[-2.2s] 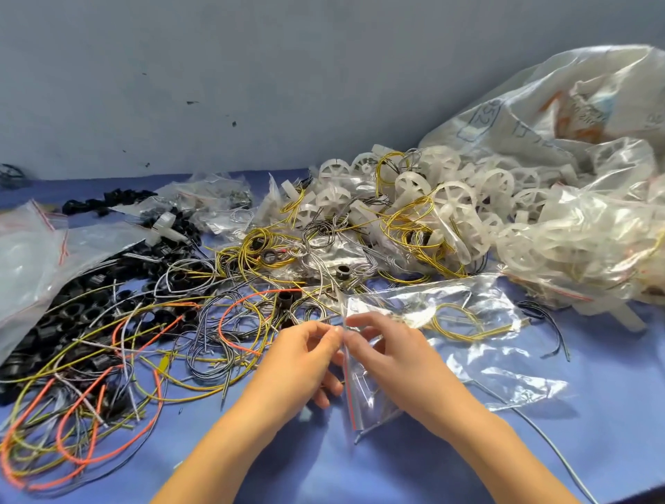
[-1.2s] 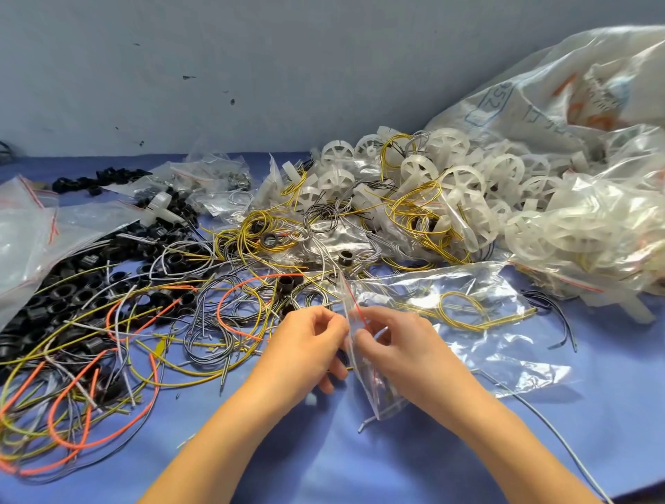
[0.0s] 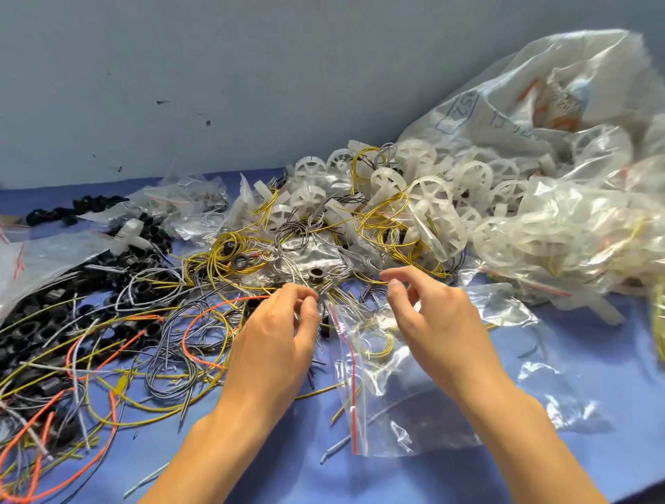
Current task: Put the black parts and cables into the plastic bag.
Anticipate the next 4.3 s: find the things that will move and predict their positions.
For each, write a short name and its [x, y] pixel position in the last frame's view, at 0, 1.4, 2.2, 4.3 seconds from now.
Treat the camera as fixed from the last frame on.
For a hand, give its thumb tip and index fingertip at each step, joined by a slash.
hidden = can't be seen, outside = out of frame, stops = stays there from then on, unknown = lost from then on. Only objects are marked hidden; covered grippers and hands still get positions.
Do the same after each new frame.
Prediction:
clear zip bag with red seal: [457, 379] [465, 368] [457, 380] [340, 368]
white plastic wheel with stem: [430, 197] [275, 254] [337, 327] [403, 356]
left hand: [314, 298]/[317, 302] [266, 265]/[290, 272] [314, 322]/[321, 334] [261, 318]/[283, 317]
right hand: [390, 280]/[378, 278] [346, 335]/[308, 342] [383, 312]/[372, 320] [378, 230]/[354, 223]

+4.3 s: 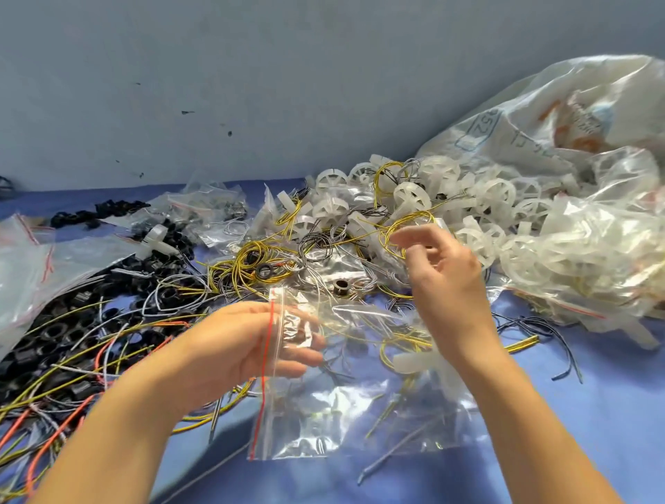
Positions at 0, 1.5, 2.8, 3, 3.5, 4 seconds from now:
clear zip bag with red seal: [374, 385] [365, 412] [365, 412] [365, 412] [367, 412] [382, 397]
white plastic wheel with stem: [442, 369] [442, 369] [442, 369] [442, 369] [442, 369] [431, 384]
white plastic wheel with stem: hidden [360, 292] [315, 243] [316, 252] [196, 293] [281, 368]
left hand: [293, 330]/[314, 329] [349, 290]/[349, 252] [310, 261]/[323, 249] [283, 253]/[288, 233] [183, 306]/[188, 313] [259, 357]/[275, 373]
right hand: [413, 246]/[390, 238] [378, 262]/[366, 260] [307, 239]/[314, 208] [297, 244]/[307, 212] [282, 394]/[235, 401] [297, 344]/[271, 353]

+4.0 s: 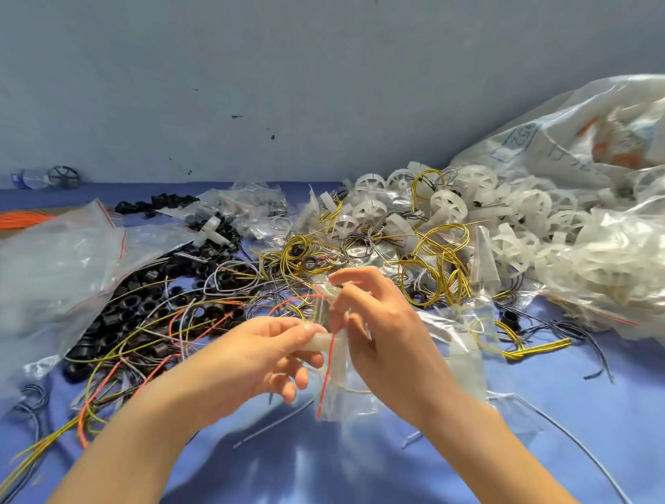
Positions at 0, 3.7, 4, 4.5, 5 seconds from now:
clear zip bag with red seal: [431, 369] [414, 389] [403, 374] stops
white plastic wheel with stem: [467, 372] [486, 382] [484, 354] stops
white plastic wheel with stem: [338, 341] [415, 398] stops
coiled light gray cable: [361, 289] [361, 289] [361, 289] [356, 295] [357, 276]
left hand: [321, 329]/[330, 346] [321, 338]/[336, 353] [322, 264]/[337, 260] [338, 296]/[357, 276] [331, 272]/[344, 252]
right hand: [356, 319]/[335, 324] [384, 293]/[365, 293] [383, 282]/[369, 280] [361, 297]/[355, 288] [355, 291]/[359, 290]

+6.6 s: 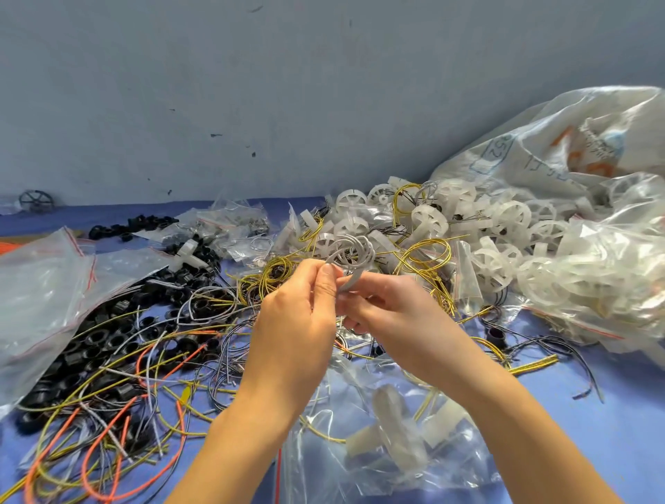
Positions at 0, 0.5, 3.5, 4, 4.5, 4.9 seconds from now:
clear zip bag with red seal: [390, 431] [390, 431] [388, 417] [362, 431] [346, 420] [337, 440]
white plastic wheel with stem: [447, 419] [447, 419] hidden hidden [425, 450] [408, 456]
white plastic wheel with stem: [396, 431] [396, 431] [445, 418] [394, 464] [383, 438] [382, 452]
coiled light gray cable: [351, 254] [349, 280] hidden hidden hidden hidden
left hand: [328, 265]/[342, 281] [336, 288]/[331, 306] unknown
right hand: [335, 296]/[319, 302] [343, 290]/[343, 237] [264, 412]/[244, 426] [285, 337]/[254, 344] [331, 318]/[307, 321] [297, 384]/[284, 383]

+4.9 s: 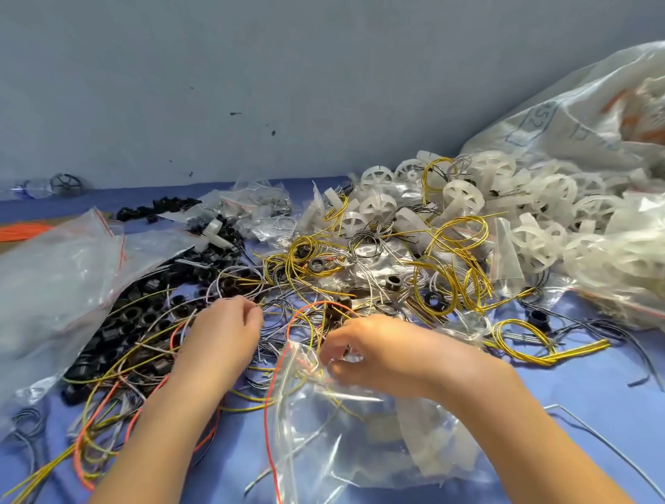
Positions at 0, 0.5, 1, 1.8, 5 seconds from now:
clear zip bag with red seal: [374, 421] [387, 414] [387, 414] [387, 414] [360, 408]
white plastic wheel with stem: [464, 442] [477, 415] [477, 415] [477, 415] hidden
white plastic wheel with stem: [424, 434] [420, 425] [420, 425] [420, 425] [399, 435]
coiled black cable: hidden hidden [332, 273] [351, 247] hidden
left hand: [254, 308]/[258, 314] [258, 271]/[258, 270] [316, 253]/[324, 234] [280, 222]/[290, 235] [306, 338]/[322, 345]
right hand: [331, 363]/[316, 362] [345, 289]/[327, 264] [349, 268]/[336, 275] [398, 262]/[387, 279] [325, 322]/[302, 317]

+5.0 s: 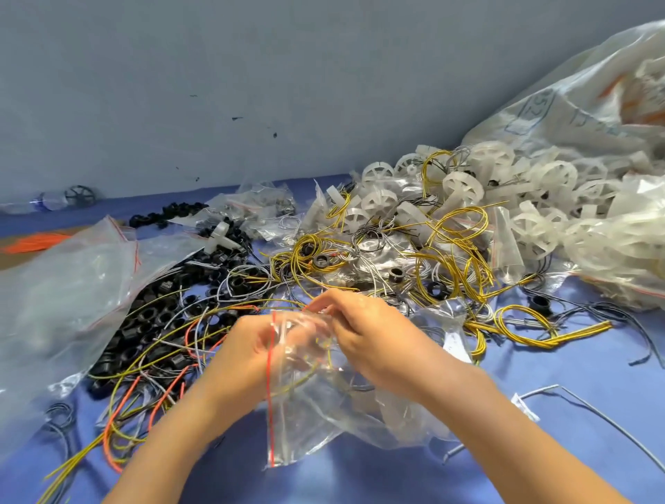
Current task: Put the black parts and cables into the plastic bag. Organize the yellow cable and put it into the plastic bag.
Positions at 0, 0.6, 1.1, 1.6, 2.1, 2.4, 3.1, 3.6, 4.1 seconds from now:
clear zip bag with red seal: [364, 390] [378, 393] [399, 389] [406, 380] [422, 380] stops
white plastic wheel with stem: hidden [464, 412] [476, 382] [480, 380] [485, 375] stops
white plastic wheel with stem: [403, 416] [420, 411] [419, 406] [420, 403] [429, 399] stops
coiled yellow cable: [303, 253] [303, 253] [303, 253] [301, 235] [278, 229] [334, 198] [347, 246] [400, 173] [409, 185]
left hand: [312, 328]/[328, 334] [281, 280]/[293, 271] [305, 270]/[307, 259] [287, 251]/[288, 247] [252, 243]/[254, 237] [296, 185]/[302, 174] [288, 216]/[297, 214] [373, 219]/[390, 224] [386, 228]/[401, 241]
right hand: [330, 313]/[308, 309] [340, 328]/[326, 327] [420, 232]/[400, 221] [437, 224]/[420, 214] [419, 233]/[402, 225] [393, 223]/[395, 178] [379, 266]/[373, 284] [398, 207]/[370, 200] [393, 208]/[379, 211]

